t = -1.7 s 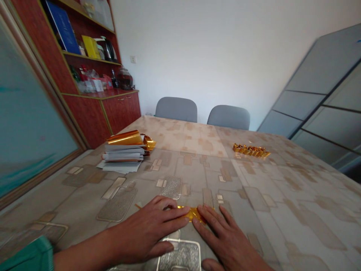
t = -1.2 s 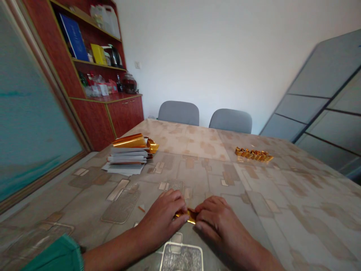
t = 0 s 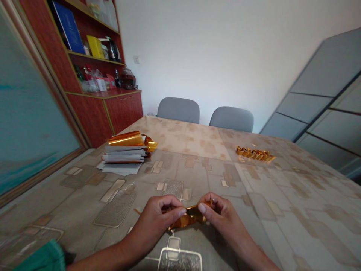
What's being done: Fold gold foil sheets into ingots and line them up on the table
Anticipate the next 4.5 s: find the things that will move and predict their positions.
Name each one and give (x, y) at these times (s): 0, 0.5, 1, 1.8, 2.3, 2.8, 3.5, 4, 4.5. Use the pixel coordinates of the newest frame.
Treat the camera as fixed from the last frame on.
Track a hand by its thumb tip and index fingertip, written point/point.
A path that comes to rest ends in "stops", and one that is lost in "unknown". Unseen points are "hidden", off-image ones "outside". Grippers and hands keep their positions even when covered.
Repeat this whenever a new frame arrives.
folded gold foil sheet: (190, 215) (189, 213) (189, 212) (188, 226) (191, 229) (186, 217) (186, 219) (186, 219) (183, 207)
left hand: (186, 209)/(183, 218) (184, 206)/(182, 216) (184, 205)/(182, 216) (188, 216)/(189, 226) (196, 232)/(187, 229) (190, 217)/(187, 211) (194, 222)/(190, 218) (192, 214)/(190, 214) (192, 214)/(193, 218)
right hand: (198, 206)/(200, 214) (195, 213)/(193, 220) (198, 211)/(202, 226) (193, 216)/(195, 223) (195, 207)/(191, 209) (192, 232)/(184, 226) (194, 232)/(184, 227) (192, 242)/(183, 229) (191, 213)/(194, 226)

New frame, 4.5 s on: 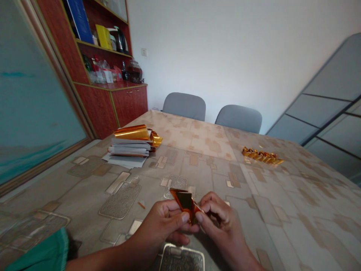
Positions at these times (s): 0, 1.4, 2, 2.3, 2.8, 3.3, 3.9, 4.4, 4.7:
left hand: (198, 213)/(197, 217) (198, 213)/(197, 223) (192, 206)/(194, 197) (193, 207)/(194, 210) (194, 207)/(194, 211) (193, 207)/(192, 214) (194, 207)/(194, 217) stops
right hand: (197, 212)/(199, 225) (192, 216)/(199, 227) (193, 217)/(199, 217) (195, 216)/(200, 223) (197, 215)/(199, 224) (199, 216)/(201, 220) (201, 210)/(205, 220) (199, 211)/(199, 206) (202, 210)/(201, 204)

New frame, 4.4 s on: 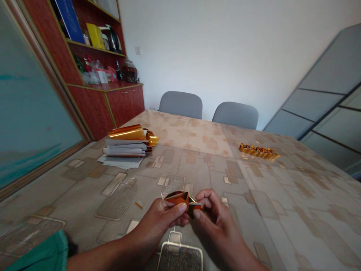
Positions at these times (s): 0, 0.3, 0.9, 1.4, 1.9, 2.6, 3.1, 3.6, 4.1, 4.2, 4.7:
folded gold foil sheet: (185, 202) (185, 200) (186, 201) (186, 202) (185, 200) (187, 201) (191, 197) (189, 199) (192, 205) (192, 205) (195, 216)
left hand: (192, 204)/(193, 214) (191, 203)/(192, 211) (192, 207)/(194, 215) (192, 206)/(185, 201) (191, 203)/(182, 197) (193, 208)/(187, 201) (190, 213)/(197, 212) (188, 198)/(180, 202) (196, 210)/(188, 212) (197, 209)/(188, 213) (197, 212)/(186, 217)
right hand: (195, 209)/(196, 203) (199, 207)/(198, 201) (190, 210)/(192, 204) (193, 214)/(193, 201) (194, 210)/(192, 195) (190, 214)/(193, 200) (197, 212)/(198, 192) (201, 205)/(204, 190) (193, 205)/(196, 216) (192, 207)/(196, 217) (198, 204)/(195, 210)

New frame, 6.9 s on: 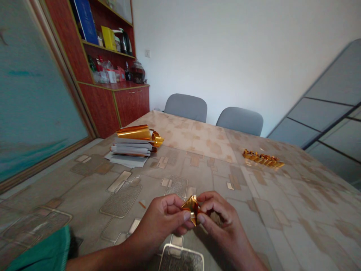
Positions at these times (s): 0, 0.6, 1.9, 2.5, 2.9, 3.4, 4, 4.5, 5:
left hand: (199, 212)/(187, 215) (196, 210)/(186, 212) (199, 211)/(192, 216) (199, 212)/(191, 215) (198, 210)/(192, 213) (198, 210)/(192, 212) (198, 209)/(194, 211) (197, 208)/(193, 211) (199, 212)/(192, 215)
right hand: (199, 214)/(201, 222) (199, 228)/(190, 227) (197, 216)/(201, 225) (196, 213)/(201, 222) (200, 212)/(201, 213) (197, 210)/(202, 218) (197, 211)/(199, 207) (196, 213)/(201, 216) (192, 214)/(199, 220)

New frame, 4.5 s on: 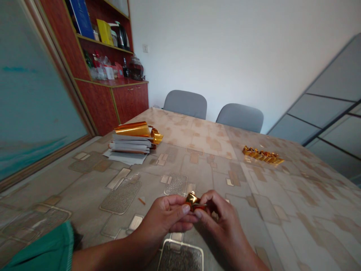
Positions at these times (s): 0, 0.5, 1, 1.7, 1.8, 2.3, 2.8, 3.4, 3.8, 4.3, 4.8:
left hand: (196, 204)/(193, 207) (199, 208)/(191, 211) (196, 204)/(191, 206) (196, 204)/(191, 207) (196, 204)/(192, 207) (193, 200)/(184, 202) (196, 202)/(187, 206) (195, 200)/(187, 204) (195, 200)/(187, 201) (195, 200)/(185, 200) (195, 202)/(188, 204)
right hand: (196, 209)/(201, 212) (192, 210)/(198, 216) (193, 211)/(198, 209) (199, 206)/(199, 214) (195, 209)/(197, 215) (198, 204)/(202, 212) (194, 208)/(198, 215) (193, 209)/(194, 214) (193, 210)/(197, 220) (190, 211)/(189, 221) (197, 210)/(194, 214)

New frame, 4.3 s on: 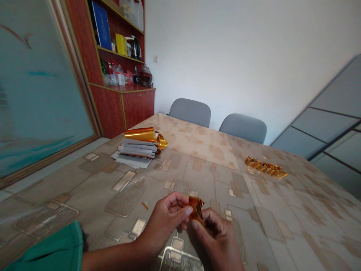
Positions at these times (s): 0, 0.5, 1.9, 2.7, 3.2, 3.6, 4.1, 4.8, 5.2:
folded gold foil sheet: (196, 209) (198, 209) (201, 215) (199, 232) (194, 240) (201, 239) (200, 238) (199, 237) (196, 235)
left hand: (198, 207)/(187, 208) (198, 210)/(190, 212) (201, 213)/(189, 214) (198, 227)/(191, 225) (199, 246)/(192, 236) (199, 239)/(193, 233) unknown
right hand: (192, 219)/(191, 230) (199, 218)/(196, 222) (197, 219)/(202, 231) (204, 224)/(193, 237) (208, 239)/(198, 250) (212, 232)/(206, 252) (209, 230)/(216, 262) (206, 223)/(205, 242) (204, 222)/(207, 246)

